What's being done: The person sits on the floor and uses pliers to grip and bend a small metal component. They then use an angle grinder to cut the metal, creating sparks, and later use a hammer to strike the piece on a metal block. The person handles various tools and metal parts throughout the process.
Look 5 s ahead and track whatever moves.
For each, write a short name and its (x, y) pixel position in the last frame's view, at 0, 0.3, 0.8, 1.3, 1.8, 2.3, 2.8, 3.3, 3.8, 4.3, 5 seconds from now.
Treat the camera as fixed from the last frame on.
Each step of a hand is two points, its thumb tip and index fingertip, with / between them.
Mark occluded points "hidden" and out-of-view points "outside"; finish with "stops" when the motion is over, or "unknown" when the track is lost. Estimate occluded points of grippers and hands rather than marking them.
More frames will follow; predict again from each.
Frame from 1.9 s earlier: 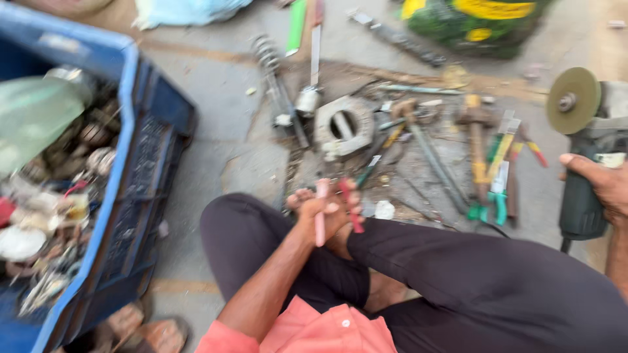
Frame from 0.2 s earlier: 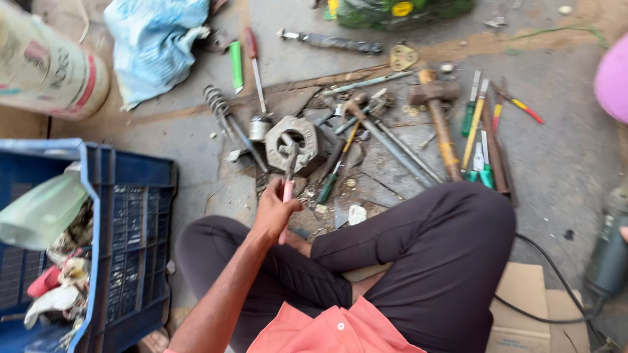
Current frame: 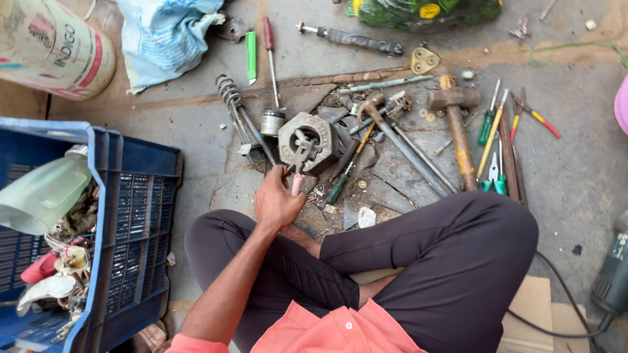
pliers with pink and red handles: (296, 176) (291, 169) (286, 173) (284, 158) (281, 162) (320, 199) (297, 201) (263, 180) (262, 170) (262, 176) (267, 174)
angle grinder: (614, 270) outside stops
small metal fitting: (305, 145) (302, 143) (293, 150) (290, 139) (286, 137) (334, 174) (383, 156) (357, 125) (333, 139) (347, 146) (352, 159)
left hand: (299, 192)/(286, 177) (294, 176)/(275, 163) (290, 174)/(272, 164) (289, 162)/(272, 156) (284, 171)/(271, 161) (324, 200)/(309, 183) (304, 218)/(299, 190) (270, 186)/(270, 167) (267, 176)/(269, 160) (270, 181)/(272, 165) (275, 180)/(276, 164)
right hand: (604, 224)/(620, 224) (569, 201)/(585, 198) (448, 147)/(456, 141) (400, 162)/(406, 157) (384, 173)/(389, 166) (338, 189)/(336, 165) (392, 146)/(387, 145) (349, 133)/(353, 126) (322, 140)/(320, 133) (343, 146)/(342, 139) (353, 156)/(354, 152)

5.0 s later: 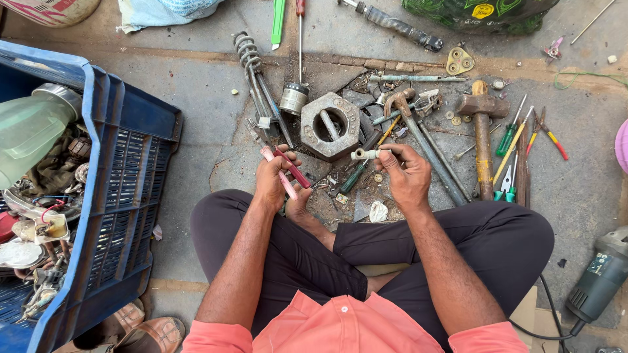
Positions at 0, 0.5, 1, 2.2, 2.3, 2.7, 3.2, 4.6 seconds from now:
pliers with pink and red handles: (276, 157) (275, 158) (272, 159) (264, 165) (260, 166) (261, 166) (285, 168) (312, 163)
small metal fitting: (367, 154) (374, 152) (420, 152) outside hidden hidden hidden hidden
left hand: (285, 165)/(285, 147) (283, 164)/(284, 147) (282, 166)/(284, 148) (265, 160)/(270, 155) (264, 158)/(268, 154) (264, 159)/(267, 154) (289, 165)/(300, 153) (314, 181)/(323, 160)
right hand: (382, 153)/(380, 149) (396, 144)/(390, 150) (438, 141)/(422, 135) outside outside outside outside (404, 102)/(410, 87)

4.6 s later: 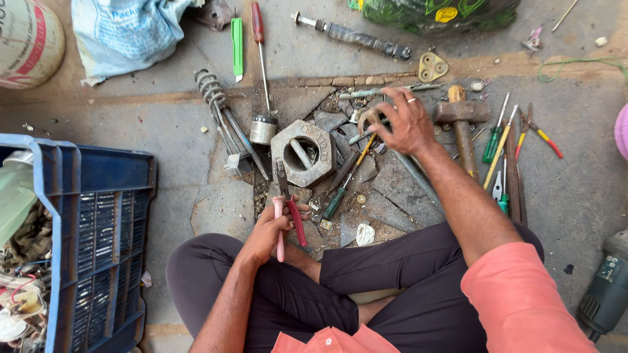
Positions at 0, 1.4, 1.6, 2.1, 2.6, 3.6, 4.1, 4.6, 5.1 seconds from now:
pliers with pink and red handles: (284, 204) (277, 200) (269, 200) (264, 215) (261, 211) (263, 219) (272, 214) (294, 219) (305, 217)
short pale green tube: (359, 136) (361, 134) (382, 105) outside outside hidden hidden hidden hidden
long pale green tube: (378, 91) (378, 91) (378, 91) (378, 91) (378, 91) (378, 91) (378, 91) (391, 102) (340, 159)
left hand: (286, 224)/(296, 197) (282, 220)/(290, 189) (275, 215)/(284, 186) (268, 226)/(279, 196) (263, 223)/(276, 199) (268, 229)/(280, 200) (279, 231)/(285, 200) (297, 236)/(308, 207) (305, 237)/(316, 223)
right hand: (376, 125)/(380, 108) (381, 134)/(377, 131) (392, 118)/(385, 115) outside/(623, 234) outside outside (436, 115)/(437, 101) (415, 104)/(417, 94) (355, 182)/(349, 181)

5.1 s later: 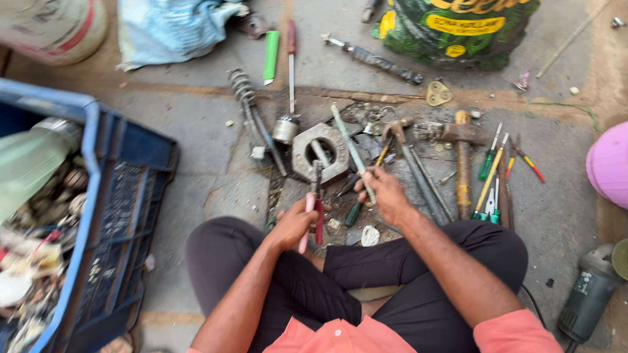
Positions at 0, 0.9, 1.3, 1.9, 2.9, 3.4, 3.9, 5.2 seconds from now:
pliers with pink and red handles: (315, 201) (314, 203) (312, 200) (307, 192) (299, 185) (304, 180) stops
long pale green tube: (352, 152) (337, 158) (333, 168) (339, 162) (311, 145) (316, 143) (307, 148) (311, 145)
wooden-handled sledgehammer: (463, 155) (463, 155) (463, 155) (463, 155) (467, 136) (415, 113) (331, 158) (324, 134)
left hand: (314, 218)/(325, 208) (314, 222)/(316, 216) (313, 220)/(314, 212) (314, 212)/(310, 199) (311, 192)/(308, 193) (313, 188)/(302, 190) (311, 186)/(300, 188) (311, 183)/(302, 184)
right hand: (365, 173)/(358, 173) (339, 191)/(338, 183) (363, 190)/(359, 181) (379, 166)/(373, 162) (469, 160)/(490, 161) (412, 152)/(418, 147) (353, 183)/(347, 195) (346, 168)/(342, 178)

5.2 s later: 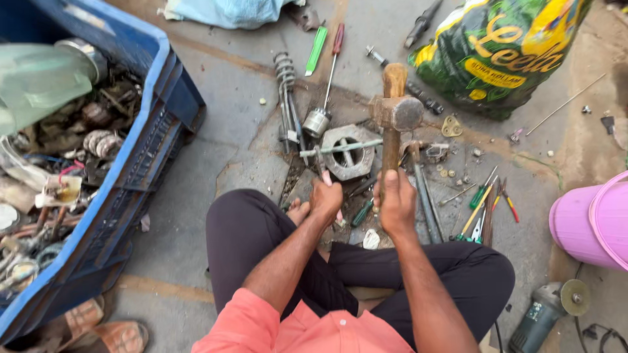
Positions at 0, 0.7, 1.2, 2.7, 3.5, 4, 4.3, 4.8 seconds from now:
pliers with pink and red handles: (326, 176) (330, 170) (315, 172) (344, 187) (352, 192) (351, 190) (347, 186) (352, 187)
long pale green tube: (341, 148) (344, 145) (342, 149) (379, 159) (373, 165) (370, 165) (374, 162) (387, 164)
wooden-handled sledgehammer: (392, 137) (361, 152) (413, 161) (400, 193) stops
left hand: (335, 183)/(322, 183) (336, 179)/(322, 179) (326, 185)/(323, 191) (349, 203)/(344, 188) (354, 209)/(344, 196) (355, 209)/(344, 197) (353, 203)/(344, 193) (359, 208)/(356, 197)
right hand: (392, 175)/(378, 184) (366, 177)/(364, 191) (406, 187)/(396, 197) (414, 164)/(405, 153) (373, 176)/(391, 177) (375, 177)/(385, 171) (388, 179)/(398, 164) (430, 161)/(423, 156)

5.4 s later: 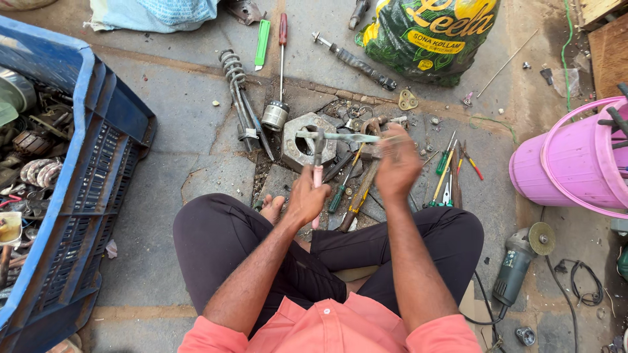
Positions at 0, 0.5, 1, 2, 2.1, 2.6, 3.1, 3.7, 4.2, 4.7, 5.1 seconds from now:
pliers with pink and red handles: (318, 174) (319, 174) (316, 174) (321, 176) (321, 178) (322, 188) (287, 175) stops
long pale green tube: (345, 137) (354, 138) (344, 135) (361, 136) (359, 142) (355, 156) (297, 144) (291, 146) (294, 149) (286, 152) (294, 146)
wooden-handled sledgehammer: (368, 176) (368, 176) (368, 176) (368, 176) (368, 176) (368, 176) (368, 176) (369, 173) (383, 166) (314, 147) (347, 114)
left hand: (327, 191)/(317, 178) (330, 195)/(328, 182) (327, 194)/(326, 178) (326, 192)/(328, 182) (325, 194)/(328, 185) (332, 205)/(326, 197) (302, 184)/(294, 179) (303, 184)/(293, 184) (298, 186)/(288, 184) stops
right hand: (385, 139)/(385, 133) (413, 128)/(414, 123) (418, 140)/(418, 131) outside outside outside (378, 193)/(392, 196) (354, 189)/(357, 190) (374, 187)/(368, 182) (315, 161)/(316, 172) (332, 157)/(331, 165)

